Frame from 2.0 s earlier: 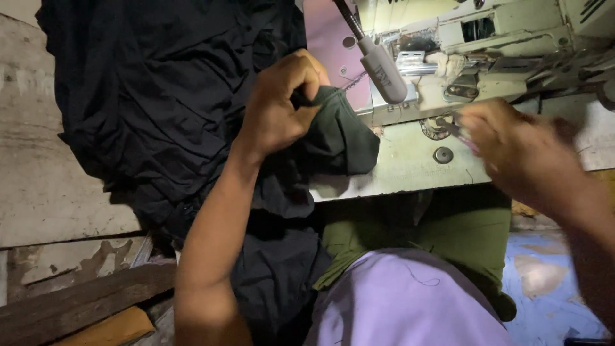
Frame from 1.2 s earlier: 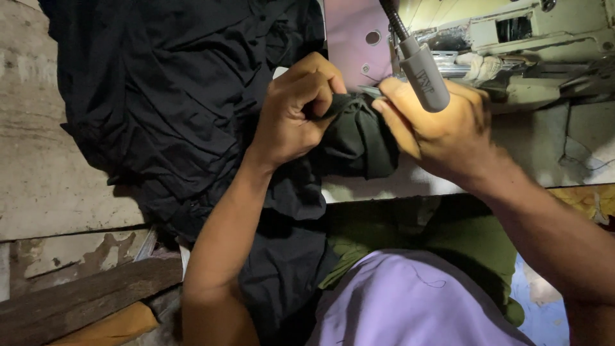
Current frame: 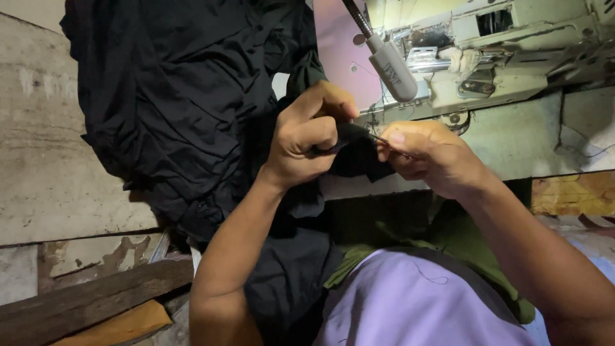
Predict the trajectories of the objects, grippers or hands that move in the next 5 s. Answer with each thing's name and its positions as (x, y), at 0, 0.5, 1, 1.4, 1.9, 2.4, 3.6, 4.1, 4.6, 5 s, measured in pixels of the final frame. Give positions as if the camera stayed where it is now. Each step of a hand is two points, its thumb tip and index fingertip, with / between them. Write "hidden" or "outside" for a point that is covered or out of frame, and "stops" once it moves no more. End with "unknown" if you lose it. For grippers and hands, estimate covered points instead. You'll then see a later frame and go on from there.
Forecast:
black garment: (336, 154) (337, 154) (339, 155) (338, 158) (339, 148) (339, 149) (350, 153) stops
pink thread snips: (404, 154) hidden hidden hidden (443, 141) (384, 171) (406, 118) (412, 127) (430, 145) (396, 168)
left hand: (343, 120)/(316, 151) (345, 126)/(316, 153) (350, 126)/(316, 155) (349, 128)/(314, 156) (324, 118)/(324, 125) (326, 101)/(324, 91) (356, 102)/(354, 91) (356, 105)/(353, 96) (355, 105)/(352, 96) (352, 109)/(351, 99)
right hand: (396, 137)/(381, 159) (390, 134)/(377, 153) (381, 135)/(383, 158) (386, 123)/(377, 143) (410, 129)/(412, 124) (371, 173)/(370, 153) (391, 114)/(394, 116) (385, 123)/(395, 105) (396, 139)/(404, 122) (390, 174)/(385, 172)

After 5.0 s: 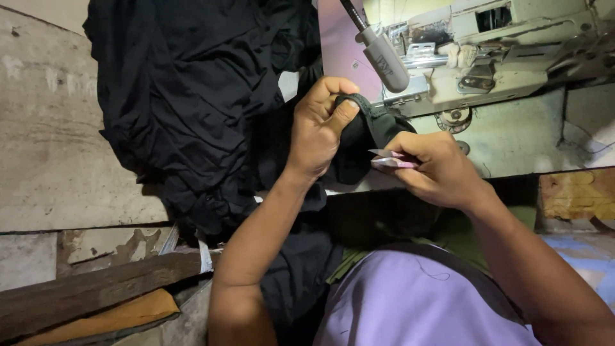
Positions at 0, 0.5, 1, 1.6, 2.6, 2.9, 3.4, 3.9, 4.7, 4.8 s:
black garment: (352, 149) (304, 148) (336, 175) (332, 164) (296, 284) (334, 199) (350, 176) (337, 162) (315, 178) (310, 176)
pink thread snips: (396, 160) (403, 143) (426, 168) (466, 141) (476, 148) stops
left hand: (355, 103)/(353, 92) (364, 140)/(366, 131) (342, 154)/(343, 150) (343, 105)/(340, 116) (177, 229)/(172, 224) (249, 98)/(247, 102) (278, 81)/(279, 69) (243, 94)/(241, 99) (264, 206)/(269, 189) (271, 205)/(264, 194)
right hand: (391, 166)/(386, 164) (391, 144)/(394, 144) (406, 177)/(409, 175) (447, 147)/(464, 131) (498, 281)/(489, 259) (450, 127)/(450, 122) (460, 86)/(467, 78) (430, 77)/(431, 75) (326, 203)/(324, 193) (325, 202)/(322, 194)

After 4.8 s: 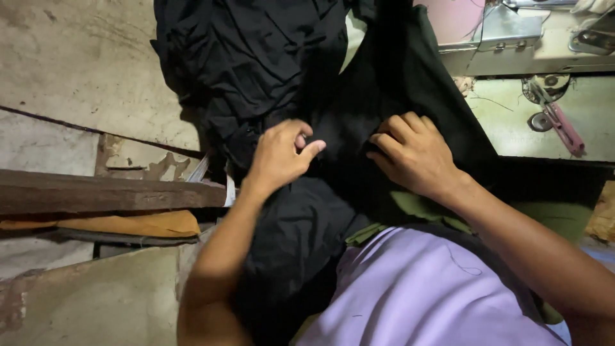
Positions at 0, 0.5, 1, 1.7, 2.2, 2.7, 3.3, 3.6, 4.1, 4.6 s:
black garment: (365, 120) (350, 155) (317, 94) (387, 78) (387, 90) (385, 113) (402, 111) (402, 112) (395, 116) (389, 120)
left hand: (317, 143)/(311, 131) (295, 115)/(301, 111) outside (433, 27)/outside (445, 15)/(446, 19) (465, 61)/(451, 68) (482, 68)/(468, 73) (481, 58)/(480, 64) (467, 101)/(457, 104) (470, 101)/(490, 90)
right hand: (373, 151)/(375, 140) (312, 120)/(313, 112) outside (488, 48)/(478, 57) (483, 76)/(472, 45) (503, 66)/(499, 70) (511, 60)/(502, 50) (512, 55)/(500, 47) (509, 49)/(488, 48) (490, 81)/(475, 78)

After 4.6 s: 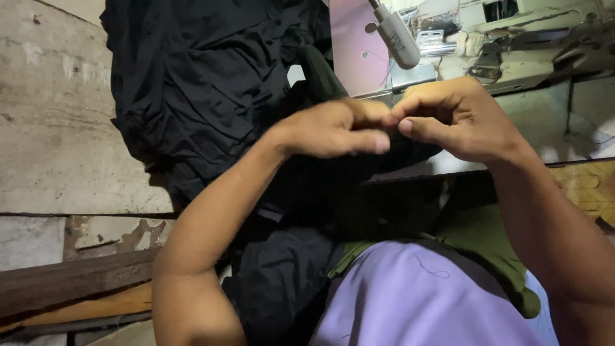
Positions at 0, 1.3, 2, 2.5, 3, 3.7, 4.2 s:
black garment: (327, 168) (342, 148) (357, 134) (367, 125) (364, 116) (363, 109) (347, 88)
left hand: (385, 145)/(402, 131) (368, 99)/(367, 94) (349, 92)/(363, 86) (373, 51)/(368, 54) (376, 33)/(367, 23) (364, 17)/(360, 19) (381, 127)/(350, 102)
right hand: (398, 125)/(388, 124) (394, 96)/(396, 102) (394, 98)/(396, 91) (414, 81)/(409, 106) (408, 98)/(432, 123) (409, 91)/(428, 121) (406, 93)/(413, 120)

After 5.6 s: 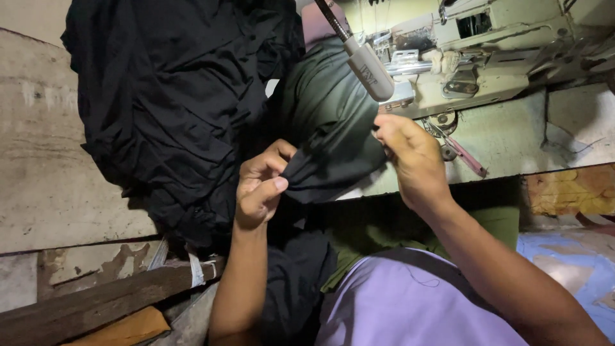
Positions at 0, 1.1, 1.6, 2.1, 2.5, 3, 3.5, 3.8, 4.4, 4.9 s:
black garment: (327, 130) (341, 131) (343, 132) (339, 129) (331, 126) (330, 122) (336, 133) (345, 130) (334, 131) (334, 138)
left hand: (283, 185)/(284, 184) (296, 68)/(297, 63) (308, 146)/(305, 139) (287, 149)/(295, 148) (277, 113)/(283, 115) (292, 153)/(295, 137) (287, 137)/(293, 129) (325, 160)/(307, 171) (294, 141)/(293, 126) (284, 128)/(283, 105)
right hand: (386, 125)/(376, 121) (407, 149)/(405, 133) (411, 141)/(400, 127) (406, 168)/(395, 173) (401, 133)/(397, 153) (390, 121)/(386, 133) (389, 150)/(376, 155) (406, 129)/(414, 143) (396, 133)/(389, 137) (402, 133)/(395, 112)

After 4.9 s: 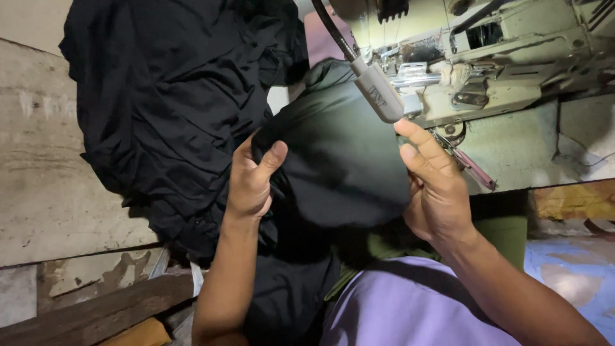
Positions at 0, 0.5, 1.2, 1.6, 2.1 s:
black garment: (336, 154) (340, 158) (327, 133) (335, 141) (355, 134)
left hand: (285, 144)/(284, 120) (287, 138)/(283, 134) (274, 113)/(268, 105) (297, 183)/(303, 165) (341, 155)/(349, 148)
right hand: (407, 150)/(399, 127) (413, 169)/(394, 154) (401, 138)/(393, 146) (399, 142)/(395, 156) (391, 157)/(378, 157)

